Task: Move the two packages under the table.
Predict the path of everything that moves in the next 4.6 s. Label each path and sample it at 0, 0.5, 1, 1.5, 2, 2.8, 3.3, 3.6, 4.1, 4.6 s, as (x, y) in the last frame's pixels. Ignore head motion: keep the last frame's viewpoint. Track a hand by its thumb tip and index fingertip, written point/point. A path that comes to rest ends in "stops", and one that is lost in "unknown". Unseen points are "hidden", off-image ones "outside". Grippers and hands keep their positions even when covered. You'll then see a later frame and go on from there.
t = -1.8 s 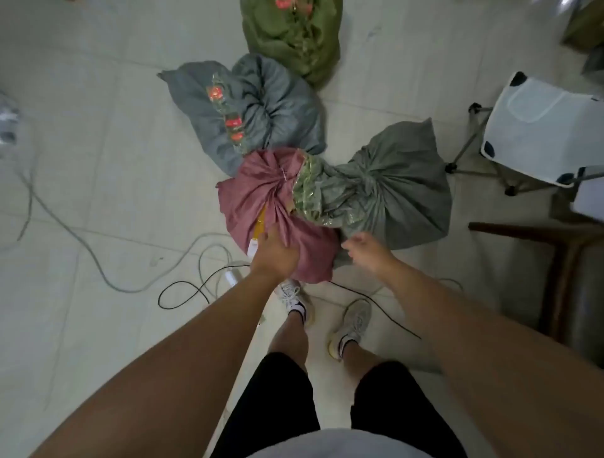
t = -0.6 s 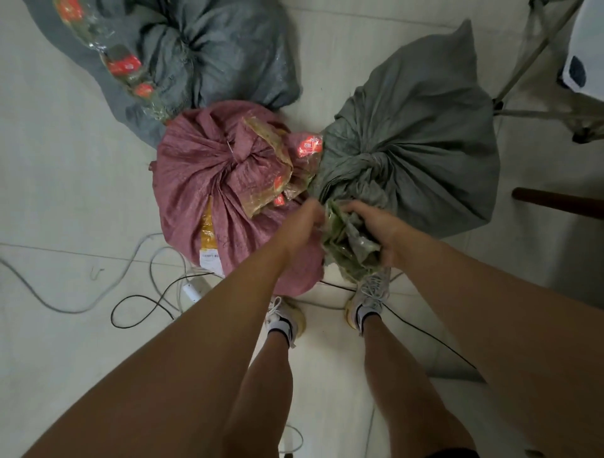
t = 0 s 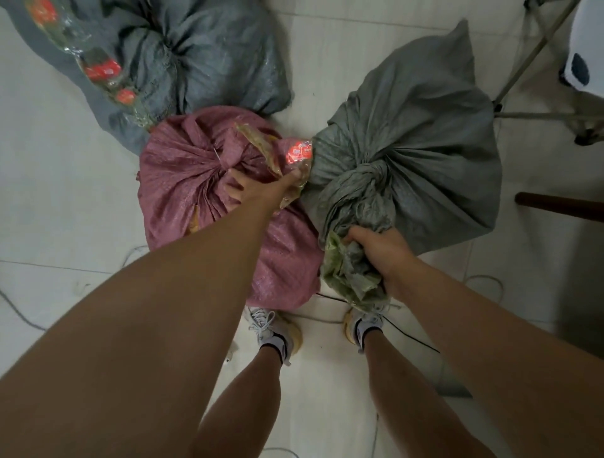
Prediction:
pink woven sack: (219, 184) (226, 190) (229, 204) (240, 225) (233, 230) (226, 232) (163, 184) (82, 32) hidden hidden
grey-green woven sack: (406, 156) (398, 162) (414, 167) (466, 158) (493, 180) outside hidden hidden hidden hidden
left hand: (302, 172)/(234, 174) (262, 192)/(265, 203) (234, 203)/(274, 226) (328, 311)/(309, 299) (327, 246)/(356, 280) (474, 333)/(463, 342) unknown
right hand: (342, 236)/(348, 229) (337, 246)/(342, 244) (374, 258)/(384, 241) (431, 256)/(439, 223) (393, 315)/(386, 287) (535, 302)/(495, 256) unknown

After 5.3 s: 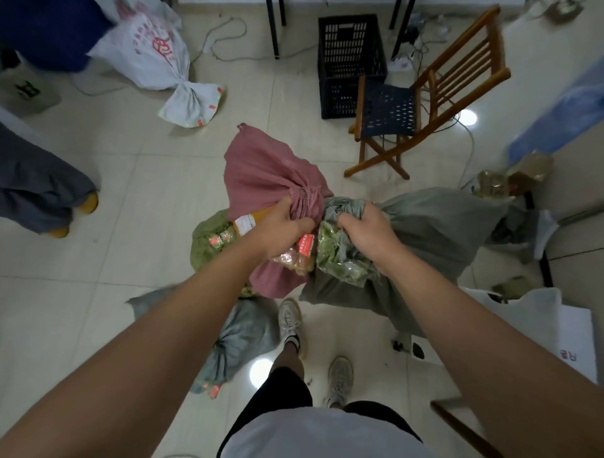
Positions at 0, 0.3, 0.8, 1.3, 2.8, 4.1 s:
pink woven sack: (274, 194) (239, 162) (215, 87) (285, 52) outside outside
grey-green woven sack: (411, 250) (373, 212) (319, 174) (409, 58) outside outside
left hand: (313, 223)/(310, 206) (284, 156)/(286, 149) (313, 59)/(309, 57) outside outside outside
right hand: (338, 216)/(332, 219) (308, 156)/(300, 160) (324, 72)/(323, 77) outside outside outside

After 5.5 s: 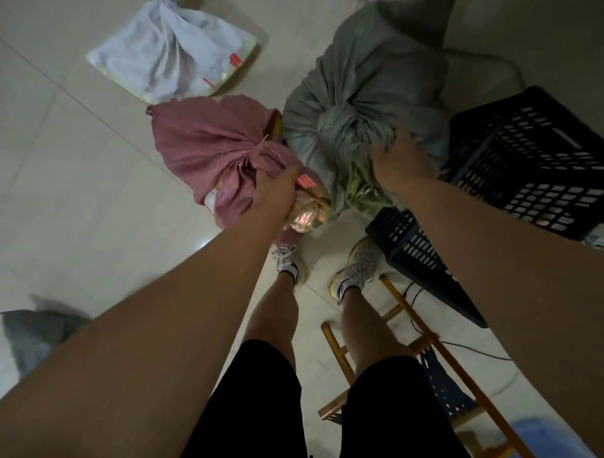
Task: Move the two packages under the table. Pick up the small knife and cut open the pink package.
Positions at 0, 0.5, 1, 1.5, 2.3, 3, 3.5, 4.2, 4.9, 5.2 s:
small knife with pale handle: hidden hidden hidden hidden outside outside outside outside (447, 181) (274, 179)
left hand: (309, 164)/(277, 167) (308, 199)/(271, 195) (349, 199)/(336, 176) outside outside outside outside outside (363, 210)/(354, 228) (252, 226)/(269, 218)
right hand: (372, 140)/(383, 139) (355, 182)/(363, 177) (399, 182)/(415, 155) outside outside outside outside outside (421, 177)/(419, 184) (290, 182)/(297, 184)

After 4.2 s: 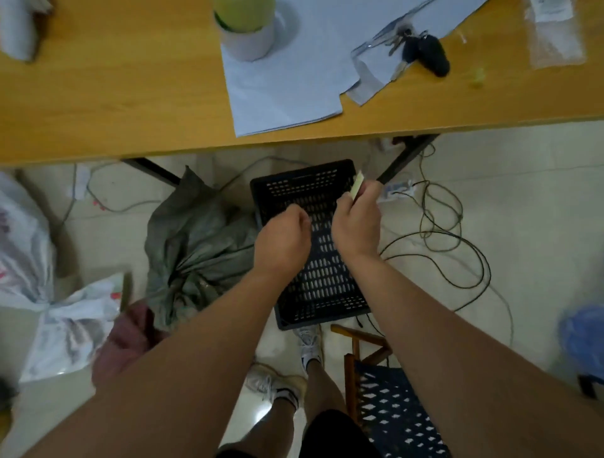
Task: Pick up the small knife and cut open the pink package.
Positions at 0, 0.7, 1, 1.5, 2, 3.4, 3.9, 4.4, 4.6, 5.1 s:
pink woven sack: (126, 340) (126, 340) (126, 340) (126, 340) (148, 370) (197, 376) (199, 372) stops
small knife with pale handle: (357, 185) (127, 331) (65, 399) (101, 403) (151, 371) (167, 374) (166, 363) (174, 364) (175, 363) (170, 364)
left hand: (305, 214)/(304, 222) (136, 363)/(151, 371) (98, 425)/(116, 406) (129, 432)/(138, 424) (165, 391)/(167, 391) (213, 397)/(199, 410) (206, 384)/(188, 416) (205, 393)/(196, 404) stops
right hand: (349, 192)/(353, 192) (149, 322)/(161, 319) (100, 380)/(113, 374) (122, 384)/(136, 382) (159, 366)/(169, 353) (179, 387)/(180, 352) (181, 362)/(178, 348) (187, 369)/(186, 349) (188, 368)/(187, 346) (183, 370)/(179, 347)

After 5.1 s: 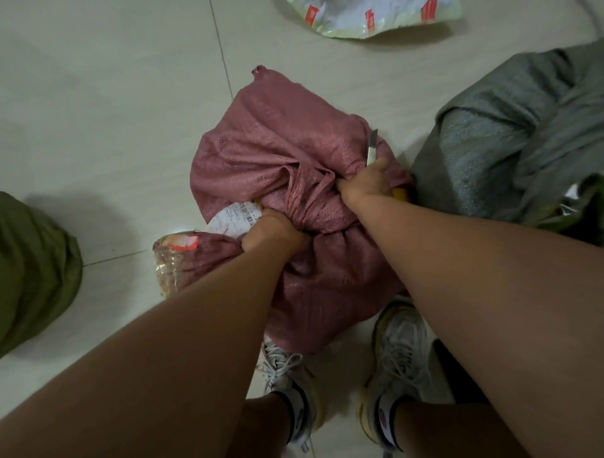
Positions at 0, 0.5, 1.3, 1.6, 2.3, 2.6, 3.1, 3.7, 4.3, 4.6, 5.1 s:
pink woven sack: (297, 198) (283, 253) (283, 325) (295, 312) (307, 320) (304, 330) (301, 316) (296, 313) (296, 307) (294, 302) (294, 291)
small knife with pale handle: (372, 153) (357, 108) (345, 327) (367, 319) (370, 388) (368, 436) (376, 429) (344, 363) (342, 342) (335, 338) (340, 324)
left hand: (307, 229)/(269, 211) (302, 315)/(283, 275) (293, 430)/(320, 410) (324, 366)/(344, 361) (329, 365)/(356, 358) (328, 363)/(355, 373) (320, 358)/(341, 326) (323, 354)/(345, 327) (314, 341)/(312, 322) (305, 343)/(304, 318) (313, 330)/(309, 308)
right hand: (337, 178)/(377, 160) (348, 128)/(360, 132) (294, 362)/(311, 340) (313, 353)/(340, 346) (385, 399)/(405, 411) (371, 419)/outside (373, 419)/outside (339, 367)/(370, 384) (343, 355)/(340, 373) (330, 347)/(327, 358) (342, 335)/(335, 346)

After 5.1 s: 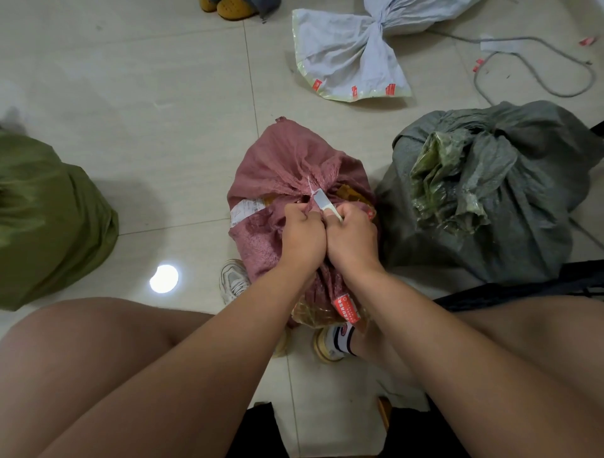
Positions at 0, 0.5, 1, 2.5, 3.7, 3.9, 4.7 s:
pink woven sack: (300, 210) (301, 213) (300, 208) (312, 235) (301, 229) (303, 224) (313, 230)
small knife with pale handle: (327, 205) (326, 205) (341, 193) (431, 124) (360, 123) (344, 141) (370, 102)
left hand: (313, 212)/(311, 208) (321, 210)/(333, 217) (330, 219)/(342, 236) (355, 175)/(330, 129) (299, 106)/(311, 131) (277, 118)/(281, 129) (330, 75)/(306, 112)
right hand: (328, 209)/(324, 222) (327, 205)/(332, 221) (349, 200)/(347, 208) (369, 144)/(370, 136) (317, 154)/(340, 150) (322, 187)/(330, 179) (321, 130)/(353, 132)

